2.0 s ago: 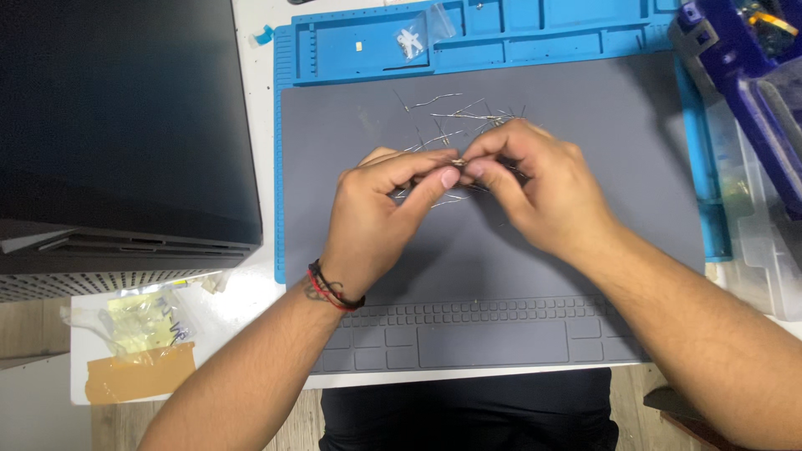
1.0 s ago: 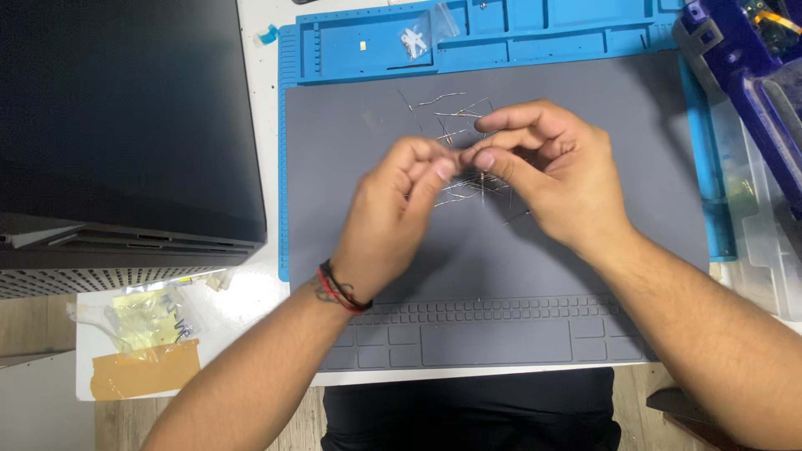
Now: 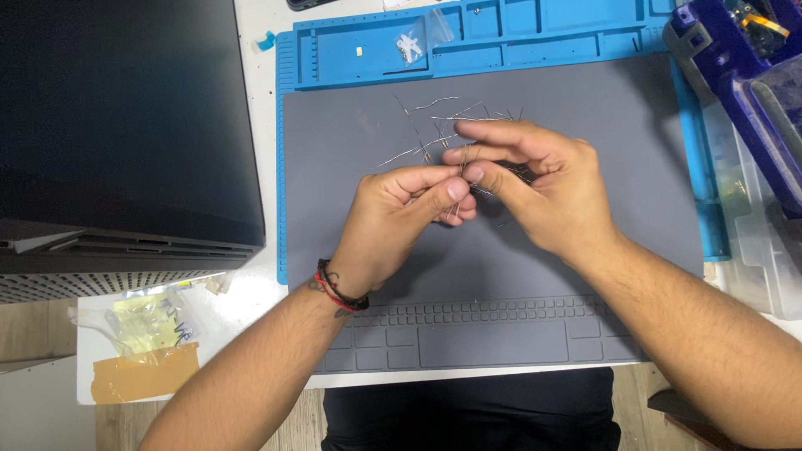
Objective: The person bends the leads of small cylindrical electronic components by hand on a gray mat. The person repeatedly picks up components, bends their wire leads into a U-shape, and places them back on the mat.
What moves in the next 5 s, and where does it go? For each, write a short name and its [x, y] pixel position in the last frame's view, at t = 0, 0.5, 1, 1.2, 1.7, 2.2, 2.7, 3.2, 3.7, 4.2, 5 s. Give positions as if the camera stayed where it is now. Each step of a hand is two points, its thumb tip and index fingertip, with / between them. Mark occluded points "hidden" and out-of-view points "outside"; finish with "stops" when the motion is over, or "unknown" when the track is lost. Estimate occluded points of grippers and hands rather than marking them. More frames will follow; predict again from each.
small bunch of resistors: [462, 174] [466, 178] [466, 182] [467, 185] [477, 165] [456, 181] [461, 189] [463, 187] [466, 187] [494, 153] [462, 181]
left hand: [461, 187]/[473, 194] [463, 190]/[478, 194] [459, 193]/[471, 206] [461, 194]/[473, 208] [460, 196]/[455, 156] [453, 193]/[452, 185] [457, 203]/[454, 199] [455, 199]/[459, 202] [458, 201]/[460, 214] [435, 242]/[394, 244] [446, 190]/[442, 189]
right hand: [465, 170]/[459, 130] [470, 168]/[465, 149] [471, 172]/[466, 170] [479, 165]/[475, 171] [499, 141]/[494, 150] [476, 164]/[472, 166] [468, 178]/[470, 179] [475, 178]/[466, 173] [472, 186]/[464, 174] [502, 141]/[501, 140] [472, 174]/[471, 173]

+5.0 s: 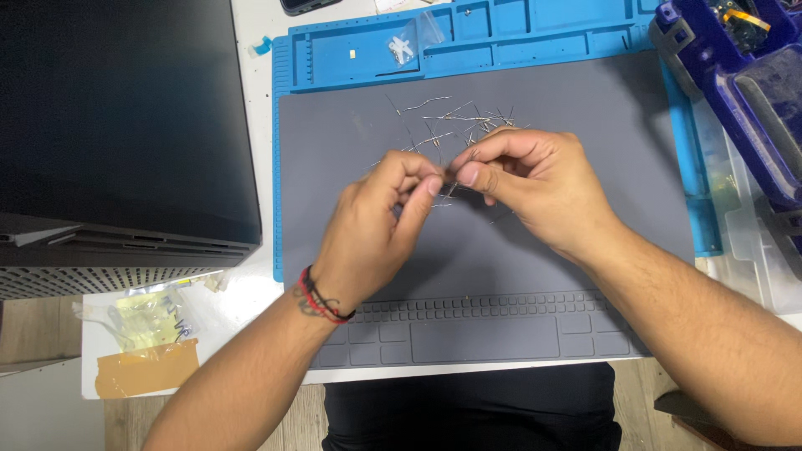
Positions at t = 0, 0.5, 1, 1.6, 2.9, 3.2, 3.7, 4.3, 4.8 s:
small bunch of resistors: [449, 178] [446, 176] [453, 192] [462, 201] [629, 150] outside hidden hidden hidden
left hand: [433, 186]/[429, 185] [445, 187]/[454, 182] [456, 205]/[466, 220] [460, 213]/[475, 224] [444, 200]/[455, 186] [450, 207]/[458, 205] [442, 195]/[446, 197] [440, 191]/[439, 188] [412, 174]/[409, 162]
right hand: [460, 171]/[458, 169] [455, 178]/[454, 173] [461, 185]/[459, 180] [463, 193]/[463, 185] [647, 131]/[669, 127] outside outside [566, 225]/[559, 205] [504, 188]/[517, 183]

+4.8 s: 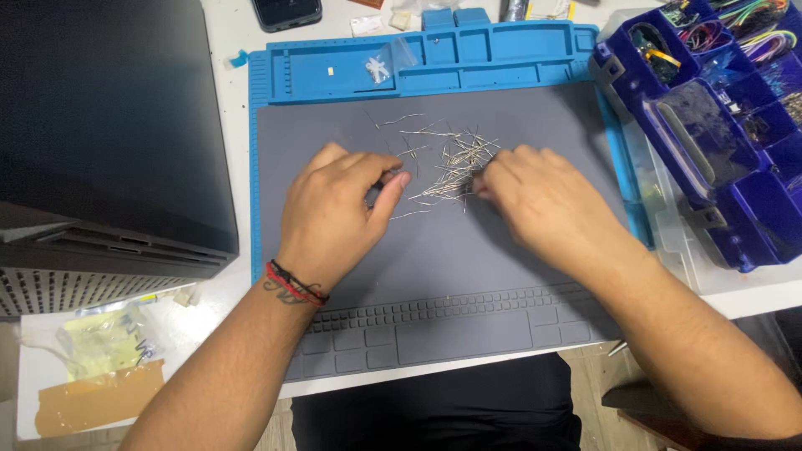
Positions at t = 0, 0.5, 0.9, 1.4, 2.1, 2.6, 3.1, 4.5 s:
small bunch of resistors: hidden hidden [439, 187] [439, 186] [421, 171] [406, 163] [415, 178] [429, 187]
left hand: [399, 181]/[396, 169] [387, 173]/[380, 163] [422, 210]/[416, 169] [431, 191]/[432, 180] [415, 169]/[418, 161] [390, 151]/[396, 148] [418, 176]/[425, 167] [427, 189]/[439, 181]
right hand: [479, 195]/[491, 190] [462, 187]/[470, 181] [452, 188]/[455, 183] [441, 189]/[442, 179] [414, 188]/[428, 171] [412, 199]/[424, 167] [409, 225]/[418, 136] [430, 189]/[424, 147]

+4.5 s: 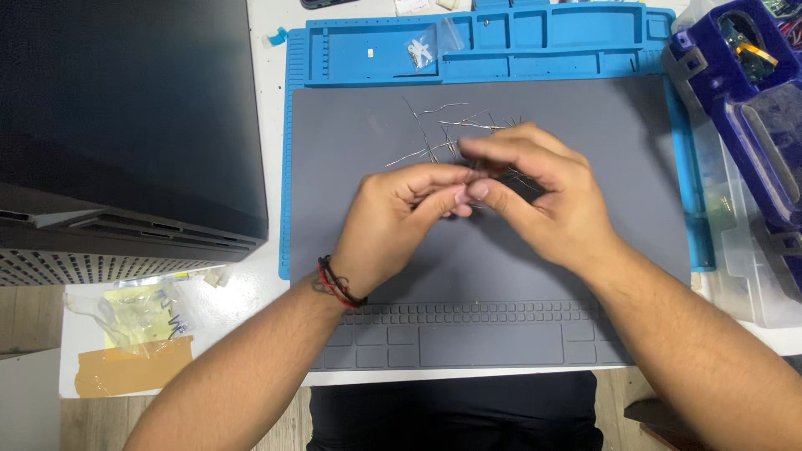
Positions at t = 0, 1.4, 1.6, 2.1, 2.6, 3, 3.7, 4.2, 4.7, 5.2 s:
small bunch of resistors: [469, 188] [469, 184] [471, 190] [474, 185] [475, 192] [644, 171] hidden hidden hidden hidden
left hand: [466, 190]/[479, 182] [465, 194]/[464, 198] [465, 197]/[462, 209] [465, 197]/[467, 213] [472, 206]/[484, 200] [467, 204]/[471, 188] [432, 164]/[435, 157] [361, 175]/[392, 155] [374, 188]/[374, 205] [402, 194]/[391, 199]
right hand: [470, 190]/[467, 145] [477, 174]/[478, 180] [478, 179]/[477, 186] [476, 195]/[461, 172] [480, 192]/[478, 186] [666, 175]/[683, 145] outside [475, 215]/[476, 187] [429, 210]/[427, 188] [454, 194]/[423, 180]

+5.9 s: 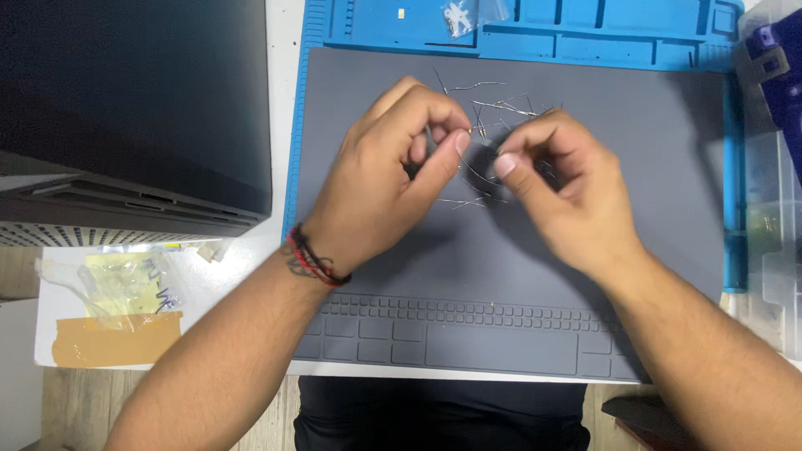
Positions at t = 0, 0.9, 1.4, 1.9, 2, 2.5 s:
resistor with wire leads: [470, 132] [483, 147] [484, 146] [483, 139] [484, 135] [488, 142]
left hand: [460, 141]/[462, 139] [480, 155]/[490, 155] [484, 159]/[488, 149] [482, 154]/[489, 145] stops
right hand: [501, 158]/[507, 156] [497, 166]/[499, 167] [491, 170]/[496, 171] [495, 168]/[501, 164] stops

